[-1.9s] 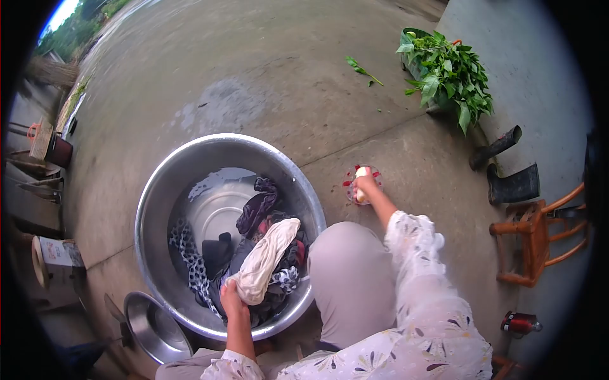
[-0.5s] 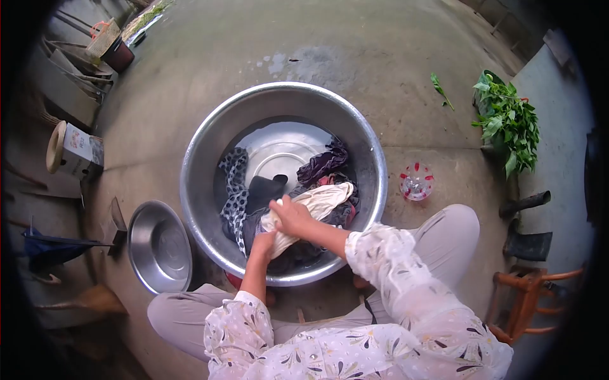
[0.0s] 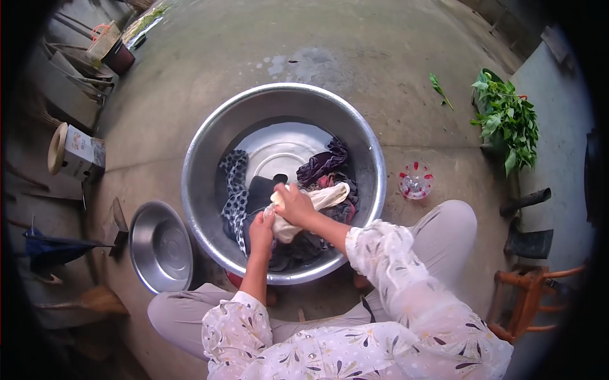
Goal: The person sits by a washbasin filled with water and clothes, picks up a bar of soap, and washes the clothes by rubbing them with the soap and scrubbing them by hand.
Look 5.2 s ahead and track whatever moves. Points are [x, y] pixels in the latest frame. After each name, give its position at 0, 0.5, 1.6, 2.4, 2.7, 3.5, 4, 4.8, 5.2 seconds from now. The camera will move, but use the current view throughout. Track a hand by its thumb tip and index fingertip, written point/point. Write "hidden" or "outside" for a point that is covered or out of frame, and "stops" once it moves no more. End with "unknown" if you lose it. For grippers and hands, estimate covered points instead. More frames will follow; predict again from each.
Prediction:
pale yellow soap bar: [277, 199] [262, 206] [288, 195] [322, 213] stops
cream-colored garment: [304, 209] [302, 207] [272, 210] [243, 184] [285, 193] [287, 189] [278, 199] [263, 174] [263, 172]
left hand: [272, 213]/[276, 212] [252, 211]/[262, 210] [258, 191]/[259, 193] [197, 171]/[207, 173] [228, 179]/[239, 176] [248, 175]/[261, 171] [241, 183]/[253, 178] [232, 168]/[238, 175] [235, 166]/[246, 172]
right hand: [282, 204]/[285, 185] [261, 212]/[265, 195] [285, 204]/[289, 191] [273, 174]/[265, 171] [229, 193]/[234, 181] [237, 183]/[242, 185] [233, 195]/[237, 195] [276, 142]/[268, 143] [233, 180]/[242, 178]

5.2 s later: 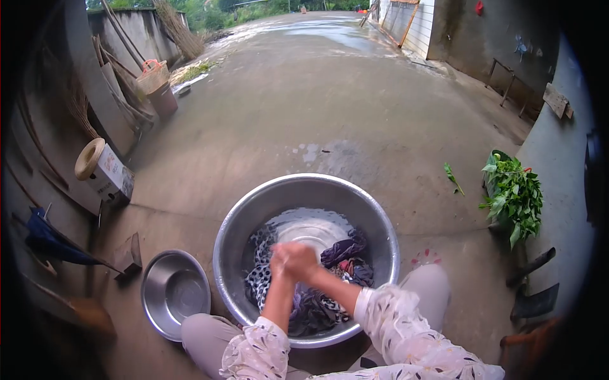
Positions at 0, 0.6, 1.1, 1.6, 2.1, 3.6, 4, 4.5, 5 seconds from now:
cream-colored garment: [298, 251] [298, 248] [298, 247] [300, 256] [303, 265] [305, 257] [302, 247] [305, 269] [308, 284]
left hand: [275, 242]/[283, 249] [281, 236]/[287, 234] [278, 230]/[287, 233] [276, 247]/[283, 248] [291, 245]/[301, 247] [293, 236]/[304, 238] [277, 238]/[283, 240] [293, 251]/[299, 252] [298, 259]/[303, 260]
right hand: [276, 254]/[283, 253] [274, 236]/[277, 242] [301, 222]/[306, 232] [273, 246]/[279, 249] [290, 228]/[295, 235] [300, 228]/[293, 240] [318, 232]/[310, 234] [293, 247]/[296, 249] [291, 253]/[295, 256]

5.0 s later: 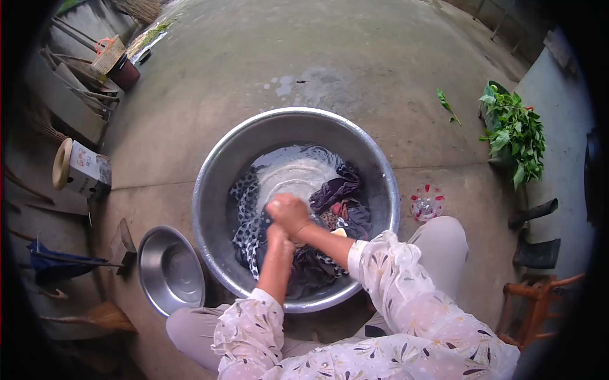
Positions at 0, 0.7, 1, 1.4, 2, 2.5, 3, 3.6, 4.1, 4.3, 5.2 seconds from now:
cream-colored garment: [297, 241] [272, 228] [280, 228] [295, 228] [289, 218] [292, 232] [273, 207] [285, 232] [293, 218] [278, 215] [244, 230]
left hand: [282, 212]/[288, 212] [256, 205]/[262, 206] [265, 206]/[273, 213] [272, 205]/[281, 202] [261, 204]/[273, 198] [278, 207]/[291, 204] [240, 195]/[246, 195] [272, 208]/[282, 205] [275, 198]/[289, 200] [243, 200]/[254, 199] [258, 204]/[266, 197]
right hand: [271, 209]/[277, 212] [255, 210]/[260, 210] [258, 208]/[264, 212] [276, 192]/[280, 194] [247, 223]/[259, 225] [267, 189]/[274, 197] [296, 206]/[293, 204] [267, 207]/[273, 212] [288, 184]/[299, 189] [292, 205]/[297, 206] [243, 228]/[252, 223]

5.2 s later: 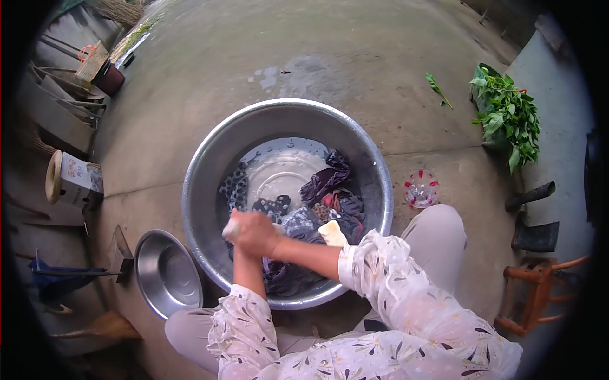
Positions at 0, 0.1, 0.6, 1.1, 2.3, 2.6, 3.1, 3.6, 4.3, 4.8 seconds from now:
cream-colored garment: [233, 229] [233, 227] [275, 190] [262, 187] [233, 216] [272, 187] [275, 172] [251, 199] [272, 213] [255, 199]
left hand: [246, 201]/[253, 193] [243, 205]/[252, 196] [264, 198]/[266, 202] [227, 195]/[232, 200] [254, 201]/[251, 201] [253, 172]/[266, 172] [253, 183]/[249, 184] [236, 185]/[244, 183] [258, 190]/[267, 191] [241, 184]/[240, 183]
right hand: [230, 228]/[240, 222] [233, 222]/[242, 216] [272, 168]/[269, 154] [268, 185]/[268, 181] [230, 208]/[236, 206] [267, 163]/[280, 161] [277, 154]/[275, 156] [246, 190]/[250, 178] [252, 182]/[260, 186] [265, 186]/[265, 183]

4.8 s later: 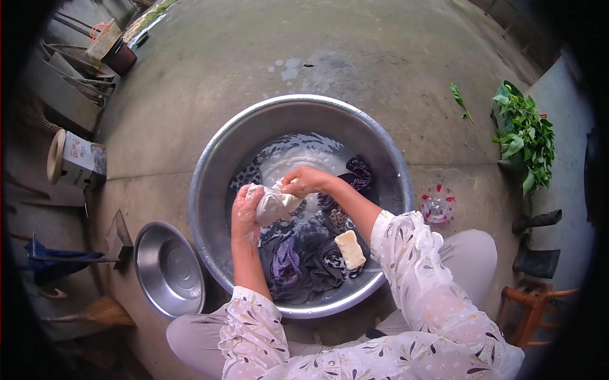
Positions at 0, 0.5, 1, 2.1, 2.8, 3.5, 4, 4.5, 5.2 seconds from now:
cream-colored garment: [273, 204] [269, 208] [271, 203] hidden [301, 225] [322, 212] [313, 216] [298, 210] hidden
left hand: [260, 188]/[259, 186] [257, 190]/[257, 186] [244, 184]/[250, 184] [265, 200]/[275, 202] [268, 205]/[276, 203] [271, 195]/[282, 194] [266, 205]/[272, 200] [270, 189]/[280, 190] [264, 194]/[274, 195]
right hand: [285, 191]/[284, 186] [278, 198]/[280, 193] [284, 203]/[287, 198] [261, 210]/[268, 211] [254, 229]/[261, 229] [265, 203]/[274, 207] [257, 219]/[265, 221] [288, 185]/[299, 193] [259, 208]/[266, 207]

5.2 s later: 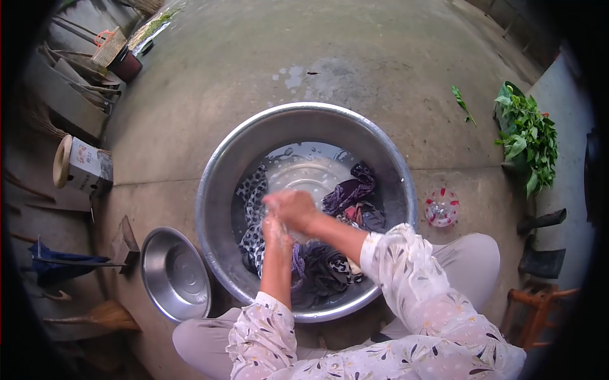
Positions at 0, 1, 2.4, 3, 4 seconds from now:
left hand: [269, 201]/[279, 201] [274, 206]/[283, 201] [279, 205]/[288, 201] [288, 197]/[301, 197] [277, 205]/[286, 205]
right hand: [264, 214]/[272, 213] [265, 220]/[272, 224] [268, 212]/[273, 215] [290, 185]/[296, 189] [269, 208]/[277, 211]

